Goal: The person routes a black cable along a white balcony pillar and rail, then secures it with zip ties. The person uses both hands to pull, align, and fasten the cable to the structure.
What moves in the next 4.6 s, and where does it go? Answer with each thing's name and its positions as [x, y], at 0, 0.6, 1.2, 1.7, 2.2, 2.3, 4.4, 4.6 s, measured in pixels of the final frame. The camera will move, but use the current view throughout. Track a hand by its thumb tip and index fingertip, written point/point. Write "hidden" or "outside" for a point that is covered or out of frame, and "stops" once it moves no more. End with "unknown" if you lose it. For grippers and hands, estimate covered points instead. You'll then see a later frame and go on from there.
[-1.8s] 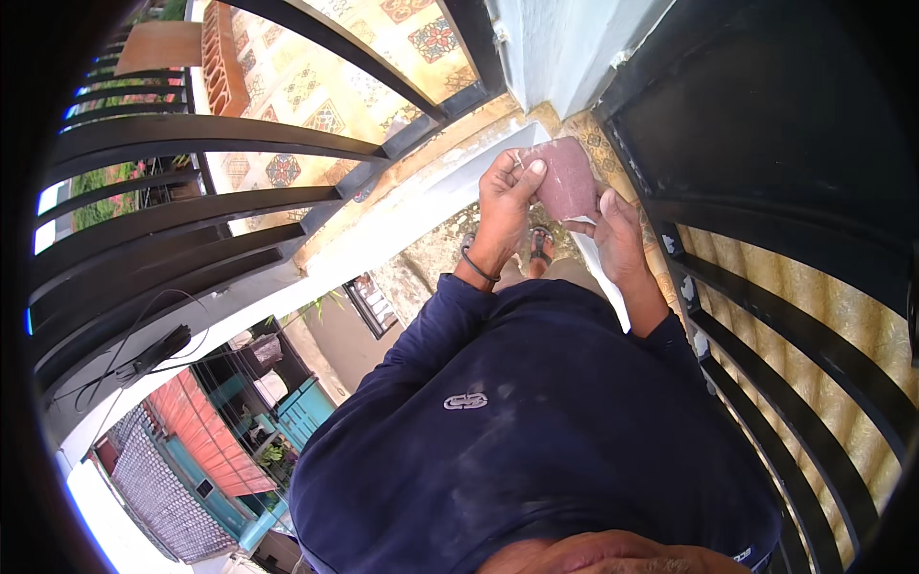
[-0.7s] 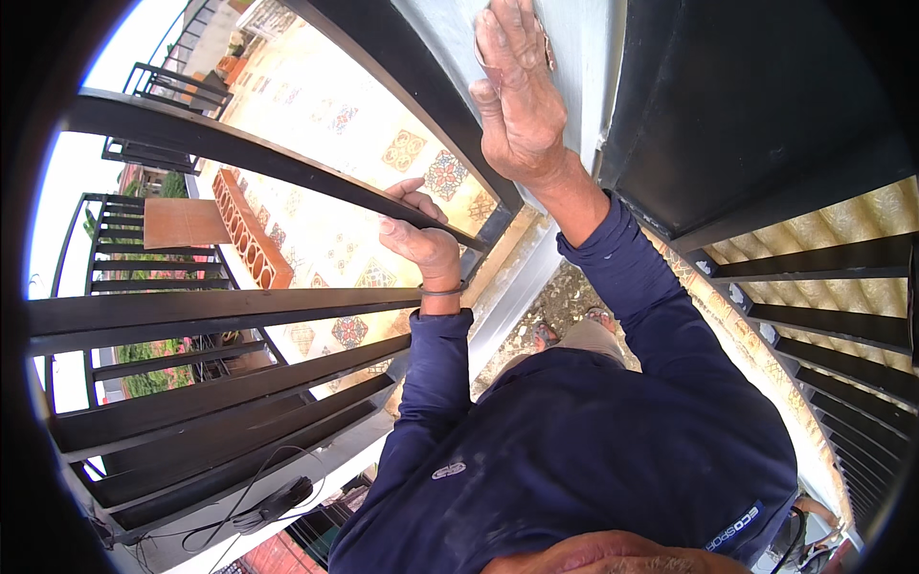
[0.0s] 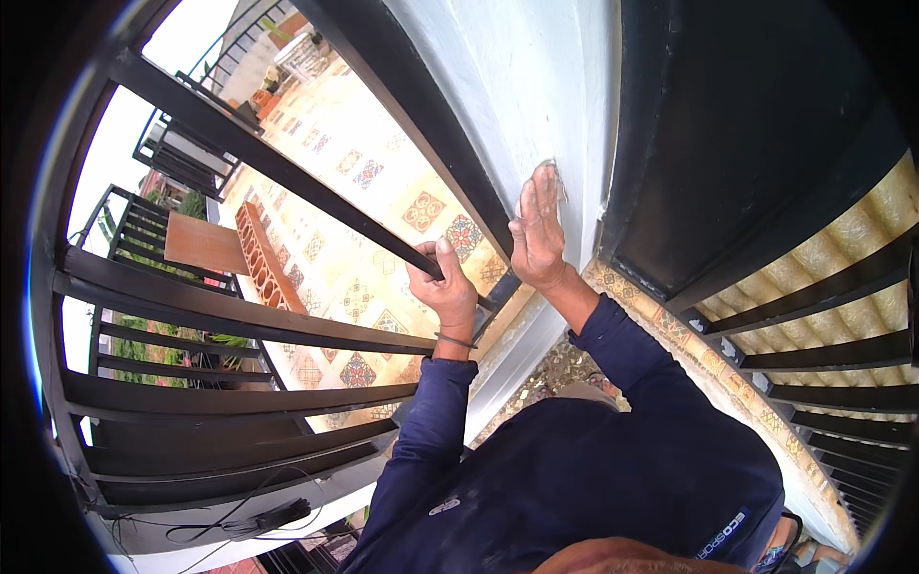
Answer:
maroon sandpaper sheet: [547, 184] [513, 35] outside hidden hidden hidden hidden hidden
left hand: [440, 240]/[439, 247] [444, 231]/[445, 244] [455, 229]/[453, 242] [470, 227]/[460, 239] [480, 226]/[463, 233] stops
right hand: [511, 206]/[526, 167] [477, 91]/[481, 30] [592, 17]/outside unknown

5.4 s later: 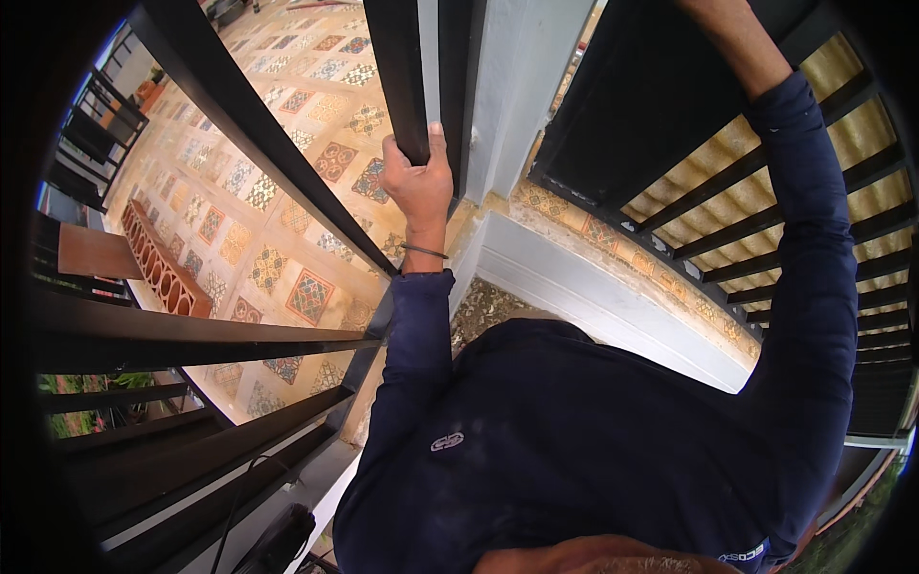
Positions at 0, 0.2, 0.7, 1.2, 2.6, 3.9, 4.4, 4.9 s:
maroon sandpaper sheet: hidden hidden [564, 83] [527, 186] [515, 157] [514, 174] [522, 170] [499, 281]
left hand: [437, 125]/[417, 135] [437, 125]/[417, 137] [429, 127]/[414, 139] [417, 130]/[407, 143] [397, 131]/[386, 143] [392, 133]/[383, 141] [407, 133]/[394, 139] [444, 158]/[393, 158]

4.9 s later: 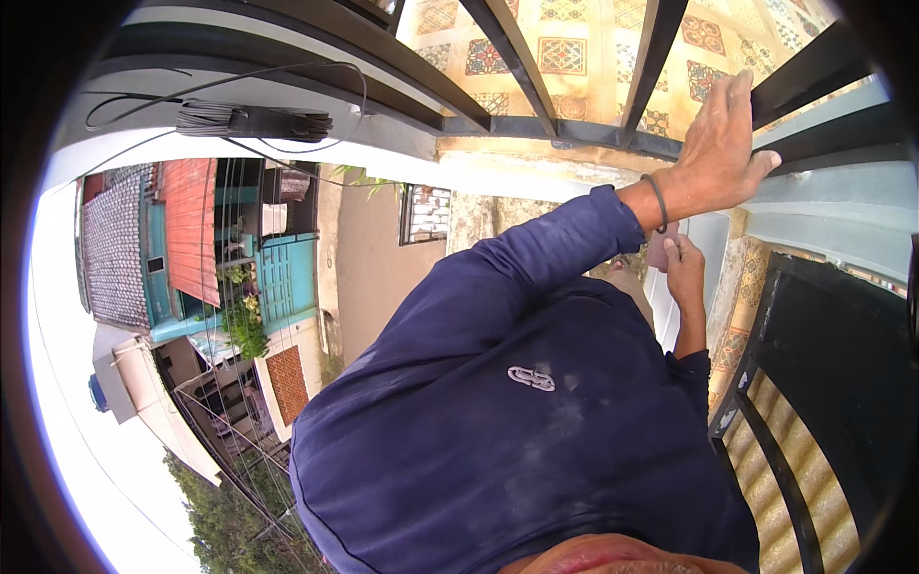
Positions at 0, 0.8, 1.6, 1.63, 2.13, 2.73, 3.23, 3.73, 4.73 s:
maroon sandpaper sheet: [662, 247] [573, 244] [423, 214] [420, 213] [373, 160] [399, 157] [373, 162] [422, 156] [336, 149]
left hand: [773, 143]/[749, 83] [459, 255]/[435, 213] [438, 208]/[434, 198] [431, 206]/[428, 197] [400, 150]/[399, 149] [387, 154]/[390, 155] [382, 156]/[383, 157] [414, 147]/[406, 148] [336, 144]/[328, 138]
right hand: [668, 240]/[666, 244] [584, 246]/[581, 244] [506, 158]/[501, 128] [508, 146]/[499, 112] [468, 175]/[448, 147] [484, 179]/[476, 165] [487, 182]/[482, 171] [523, 202]/[523, 191] [536, 217]/[541, 205]

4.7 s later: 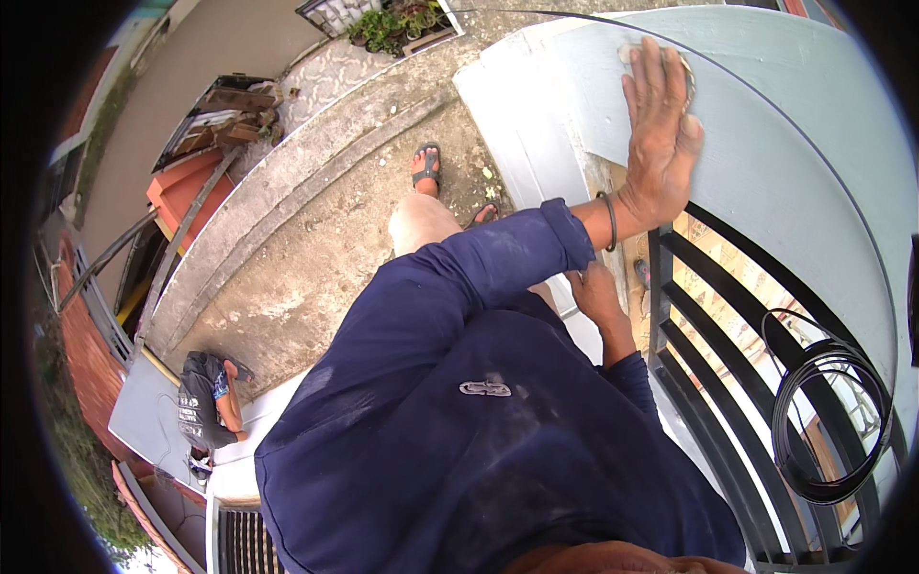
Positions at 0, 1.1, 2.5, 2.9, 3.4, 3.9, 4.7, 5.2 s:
maroon sandpaper sheet: [659, 75] [688, 113] [647, 126] [688, 117] [667, 188] [622, 277] [707, 264] [669, 311]
coiled black cable: [831, 422] [831, 422] [831, 422] [831, 422] [791, 519] hidden [807, 449] [803, 459]
left hand: [695, 118]/[667, 41] [687, 167]/[667, 96] [676, 146]/[650, 86] [694, 134]/[681, 92] [662, 183]/[681, 150] [699, 223]/[690, 196] [764, 230]/[788, 195] [725, 271]/[724, 255]
right hand: [561, 268]/[567, 257] [568, 274]/[575, 262] [571, 273]/[575, 259] [720, 413]/[766, 422] [732, 495]/[793, 508] unknown

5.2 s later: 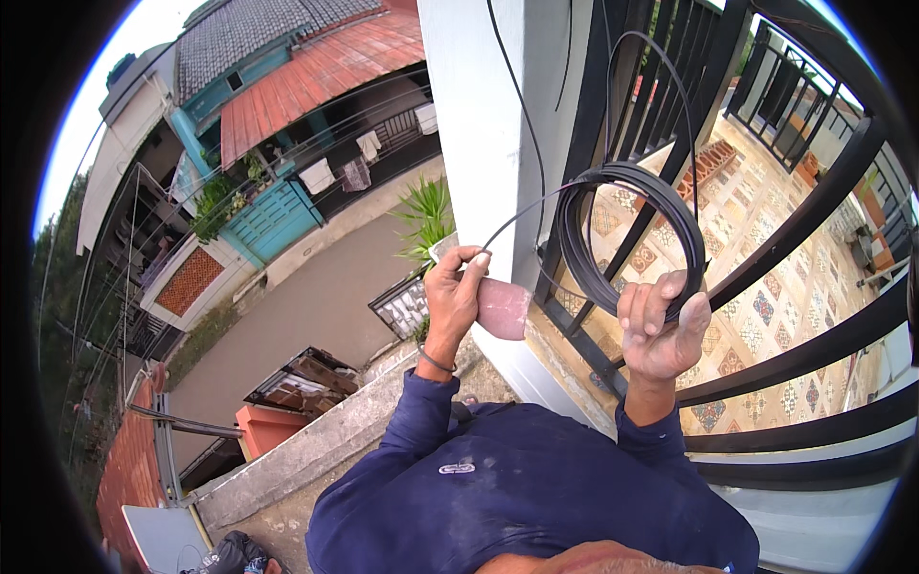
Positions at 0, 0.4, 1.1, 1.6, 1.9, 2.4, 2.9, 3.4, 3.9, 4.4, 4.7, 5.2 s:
maroon sandpaper sheet: [501, 309] [449, 309] [463, 320] [464, 374] [496, 386] [473, 370] [461, 336] [455, 309] [451, 304] [446, 288] [443, 274] [434, 241]
coiled black cable: [630, 241] [503, 204] [616, 226] [621, 222] [627, 221] [631, 215] [617, 216] [583, 211] [571, 203] [477, 183] [444, 173] [405, 143]
left hand: [482, 256]/[483, 253] [417, 259]/[423, 267] [449, 275]/[445, 275] [473, 335]/[471, 329] [498, 347]/[499, 342] [458, 329]/[456, 329] [437, 293]/[440, 294] [435, 272]/[437, 267] [430, 267]/[433, 263] [458, 270]/[451, 247] [476, 277]/[469, 255] [372, 199]/[387, 188]
right hand: [705, 296]/[665, 290] [507, 276]/[489, 264] [649, 270]/[638, 274] [630, 267]/[635, 266] [638, 265]/[637, 270] [644, 257]/[640, 273] [624, 267]/[618, 267] [614, 302]/[660, 272] [588, 247]/[637, 207] [429, 259]/[485, 184] [401, 246]/[426, 167] [514, 128]/[541, 89]

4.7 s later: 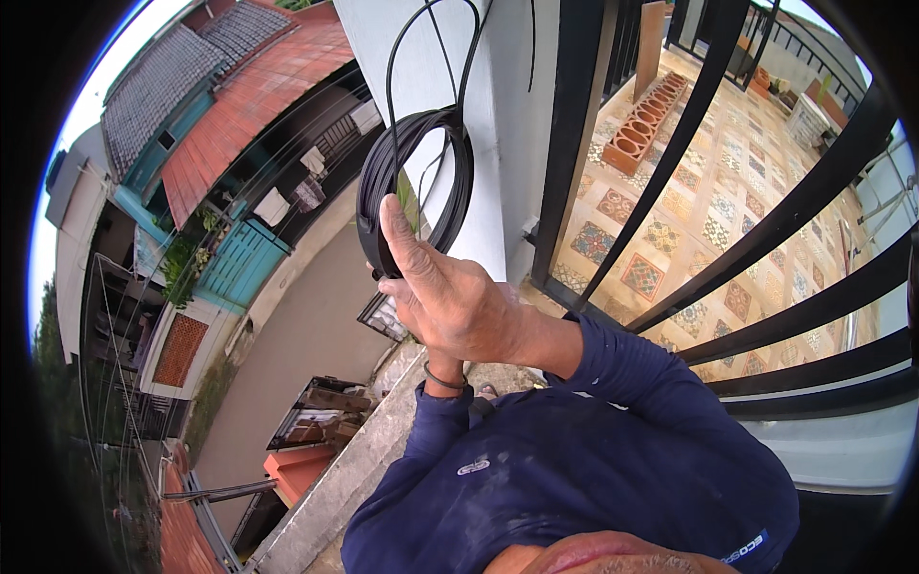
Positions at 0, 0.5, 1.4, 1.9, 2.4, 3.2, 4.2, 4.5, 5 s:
maroon sandpaper sheet: [437, 294] [424, 271] [389, 225] [378, 135] [376, 300] [646, 360] [554, 201] [598, 272] [573, 326]
coiled black cable: [415, 194] [362, 171] [292, 123] [304, 40] [323, 154] [668, 214] [607, 186] [614, 193] [606, 190]
left hand: [475, 290]/[461, 269] [341, 245]/[353, 224] [286, 215]/[273, 195] [280, 106]/[267, 98] [301, 239]/[301, 220] [652, 308]/[682, 263] [550, 96]/[542, 89] [585, 213]/[594, 181] [556, 288]/[520, 248]
right hand: [391, 290]/[398, 202] [491, 127]/[514, 73] outside outside [487, 13]/outside [696, 221]/[703, 168] [694, 238]/[723, 204] [651, 264]/[690, 217] [707, 213]/[715, 196]

